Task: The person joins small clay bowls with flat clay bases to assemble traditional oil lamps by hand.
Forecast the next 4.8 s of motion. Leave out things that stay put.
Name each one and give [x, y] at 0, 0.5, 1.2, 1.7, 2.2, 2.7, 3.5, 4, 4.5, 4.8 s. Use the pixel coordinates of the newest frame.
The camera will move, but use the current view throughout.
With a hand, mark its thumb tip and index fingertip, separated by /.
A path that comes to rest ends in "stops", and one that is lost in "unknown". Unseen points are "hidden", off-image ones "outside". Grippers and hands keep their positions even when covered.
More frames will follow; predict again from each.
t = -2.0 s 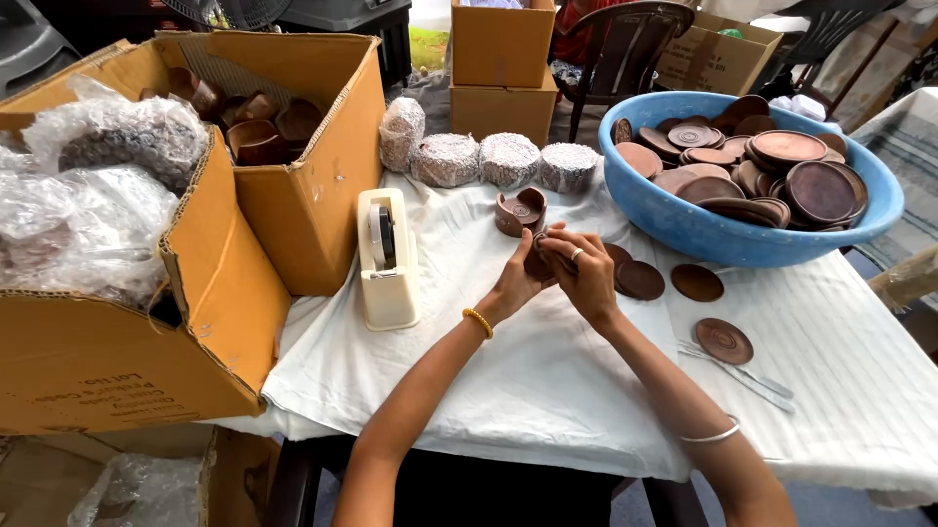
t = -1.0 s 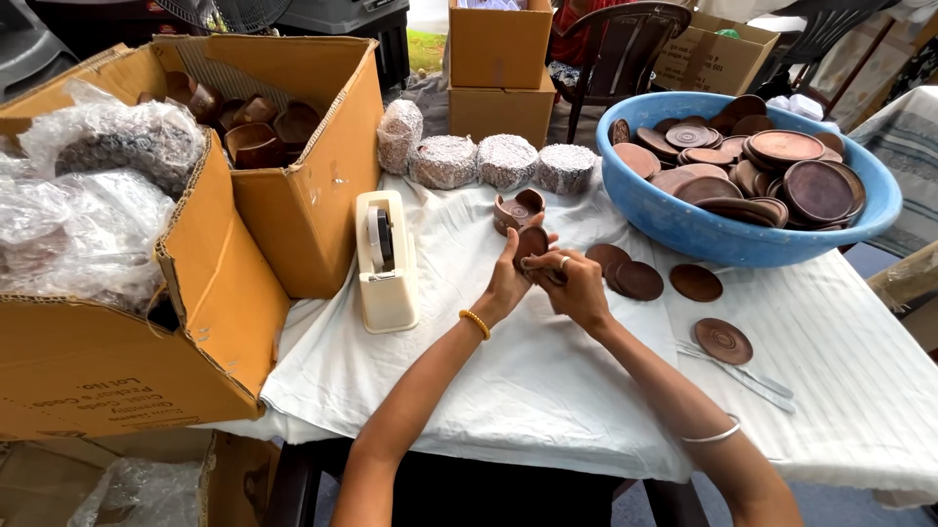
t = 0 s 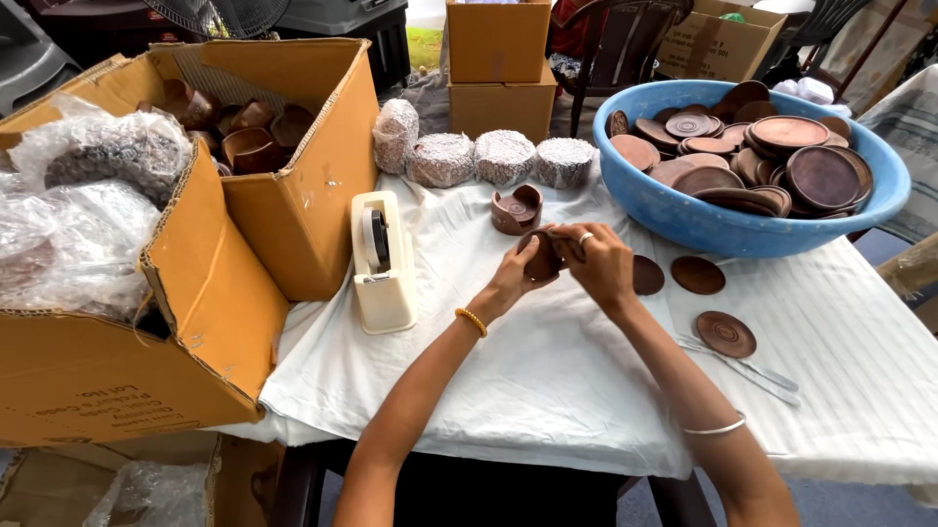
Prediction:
small brown clay disc: [539, 256] [517, 199] [526, 207] [519, 214] stops
small brown clay disc: [611, 254] [611, 254] [611, 254] [612, 254] [608, 274] [543, 255] [544, 272] stops
small grey-beige piece of sandpaper: [569, 249] hidden hidden [637, 190] hidden hidden [544, 267] [555, 258] [551, 265] [562, 259]
left hand: [536, 236]/[554, 228] [514, 192]/[493, 169] [516, 200]/[507, 194] [607, 276]/[610, 231] [613, 290]/[593, 264] [542, 261]/[534, 241] [548, 275]/[543, 252] [546, 274]/[536, 261] stops
right hand: [559, 243]/[559, 230] [578, 255]/[573, 250] [580, 261]/[571, 249] [639, 206]/[633, 190] [612, 225]/[610, 215] [584, 228]/[587, 210] [560, 266]/[539, 246] [567, 252]/[558, 234] [554, 258]/[545, 246] [564, 253]/[555, 243]

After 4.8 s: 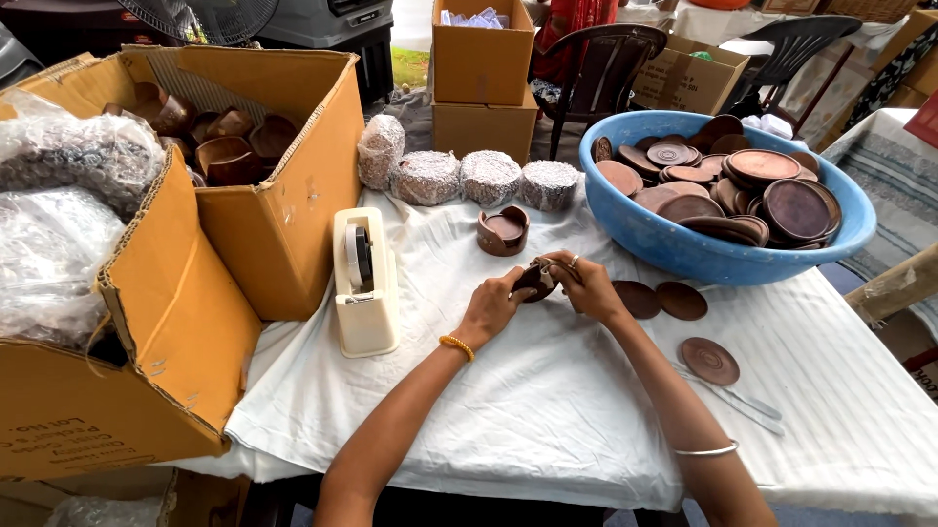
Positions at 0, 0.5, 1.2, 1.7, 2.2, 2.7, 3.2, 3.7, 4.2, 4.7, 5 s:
small grey-beige piece of sandpaper: [547, 274] [521, 285] [534, 279] [551, 275] [548, 277] [543, 281] [538, 285] [552, 278] [551, 282] [534, 285] [557, 293]
right hand: [549, 268]/[540, 258] [541, 284]/[523, 262] [557, 274]/[538, 256] [561, 271]/[549, 255] [553, 270]/[542, 253] [545, 283]/[520, 267] [560, 281]/[535, 255] [562, 278]/[553, 263] [559, 273]/[545, 257] [545, 275]/[525, 259] [558, 273]/[545, 256]

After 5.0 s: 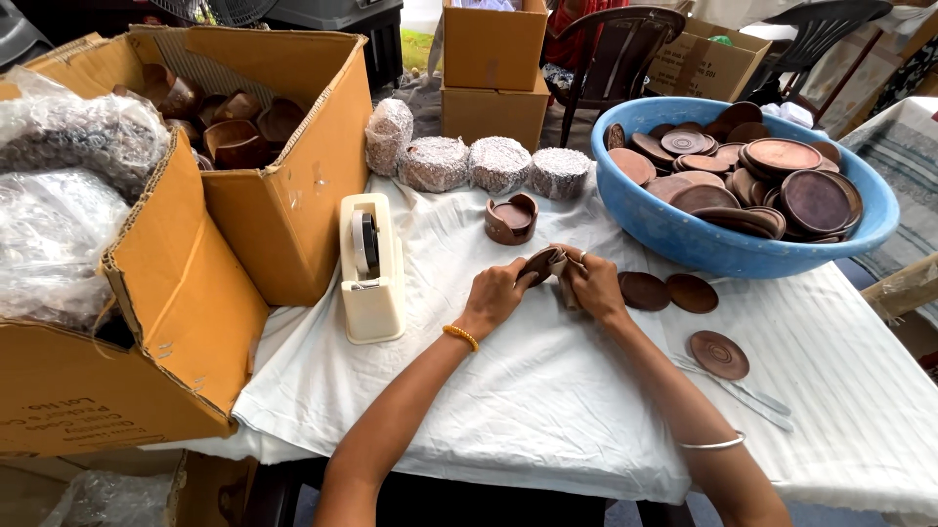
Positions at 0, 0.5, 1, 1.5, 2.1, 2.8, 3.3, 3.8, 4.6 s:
small grey-beige piece of sandpaper: [564, 281] [543, 271] [558, 271] [546, 266] [533, 272] [557, 259] [554, 279] [527, 270] [552, 262]
right hand: [566, 261]/[553, 243] [557, 269]/[531, 242] [564, 264]/[552, 239] [560, 261]/[538, 237] [559, 266]/[537, 246] [567, 261]/[555, 239] [562, 263]/[543, 237] [546, 270]/[529, 243] [568, 257]/[552, 244]

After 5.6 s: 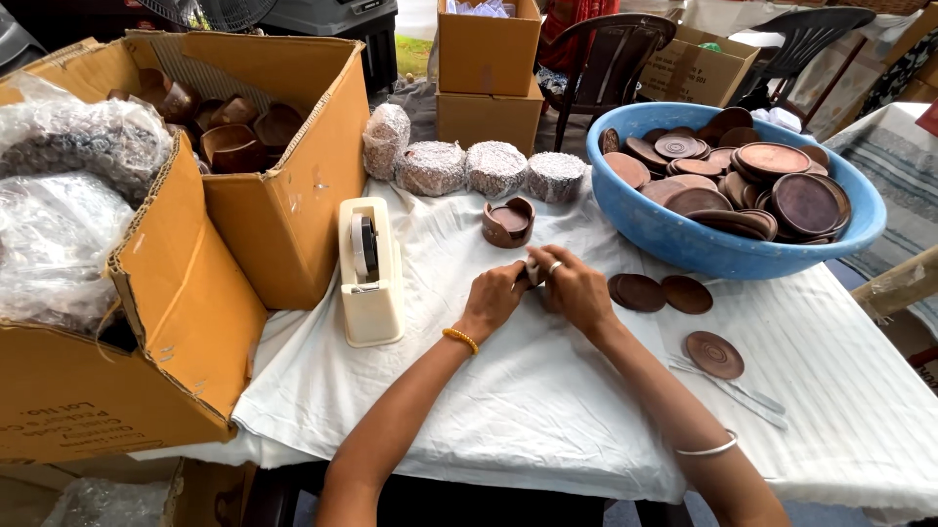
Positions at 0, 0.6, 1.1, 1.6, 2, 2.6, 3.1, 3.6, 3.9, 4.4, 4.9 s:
small grey-beige piece of sandpaper: [533, 272] [527, 275] [554, 287] [535, 272] [557, 283] [552, 283] [540, 276] [533, 273] [556, 286] [531, 269] [541, 259]
left hand: [530, 279]/[524, 276] [526, 279]/[524, 275] [533, 278]/[523, 273] [532, 279]/[525, 275] [531, 276]/[526, 269] [533, 277]/[526, 271] [531, 274]/[524, 272] [529, 280]/[525, 277] [534, 278]/[528, 270] [514, 259]/[527, 254] [519, 262]/[530, 255]
right hand: [547, 273]/[527, 247] [548, 278]/[523, 251] [557, 264]/[544, 249] [550, 272]/[528, 249] [566, 267]/[552, 240] [560, 266]/[547, 238] [553, 272]/[534, 243] [554, 265]/[534, 248] [569, 268]/[547, 242] [538, 275]/[530, 255] [545, 265]/[543, 257]

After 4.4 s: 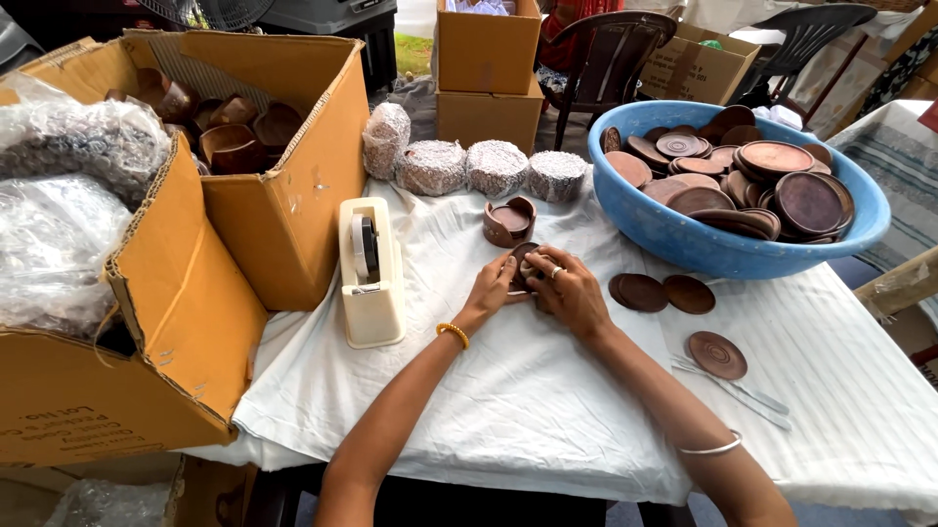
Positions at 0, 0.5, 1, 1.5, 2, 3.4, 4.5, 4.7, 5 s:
right hand: [536, 272]/[528, 252] [543, 262]/[540, 254] [555, 265]/[551, 247] [554, 259]/[551, 243] [543, 267]/[540, 258] [538, 272]/[533, 264] [537, 284]/[535, 275] stops

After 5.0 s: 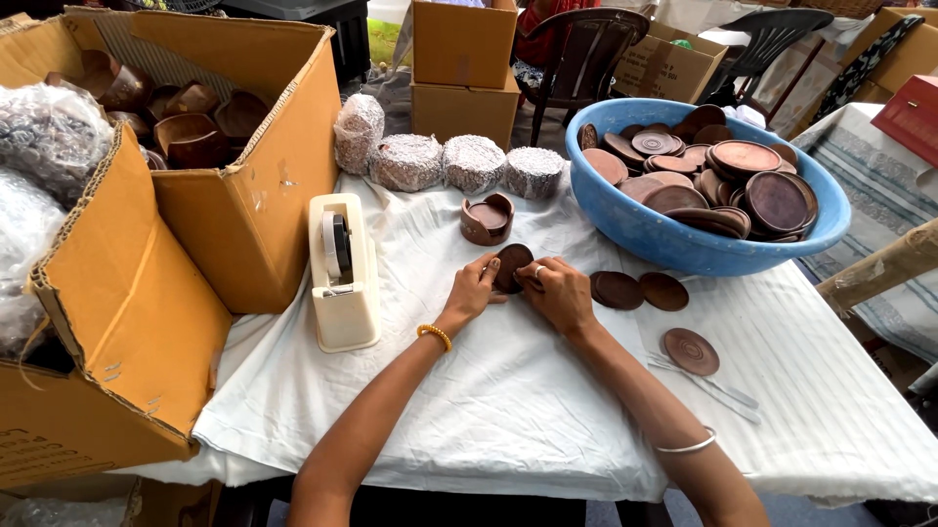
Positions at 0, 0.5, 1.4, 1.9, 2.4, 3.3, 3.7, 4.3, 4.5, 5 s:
small grey-beige piece of sandpaper: [520, 278] hidden hidden hidden hidden hidden hidden hidden [560, 263] [538, 265]
left hand: [499, 259]/[505, 256] [500, 261]/[505, 259] [500, 261]/[503, 257] [503, 263]/[510, 263] [508, 269]/[514, 266] [517, 275]/[520, 266] [517, 285]/[515, 280] [517, 287]/[516, 267] stops
right hand: [520, 280]/[520, 271] [510, 291]/[512, 282] [519, 281]/[520, 263] [531, 274]/[527, 262] [532, 269]/[528, 258] [538, 259]/[536, 249] [531, 266]/[525, 255] [534, 262]/[531, 251] [544, 258]/[546, 250] [521, 265]/[523, 251]

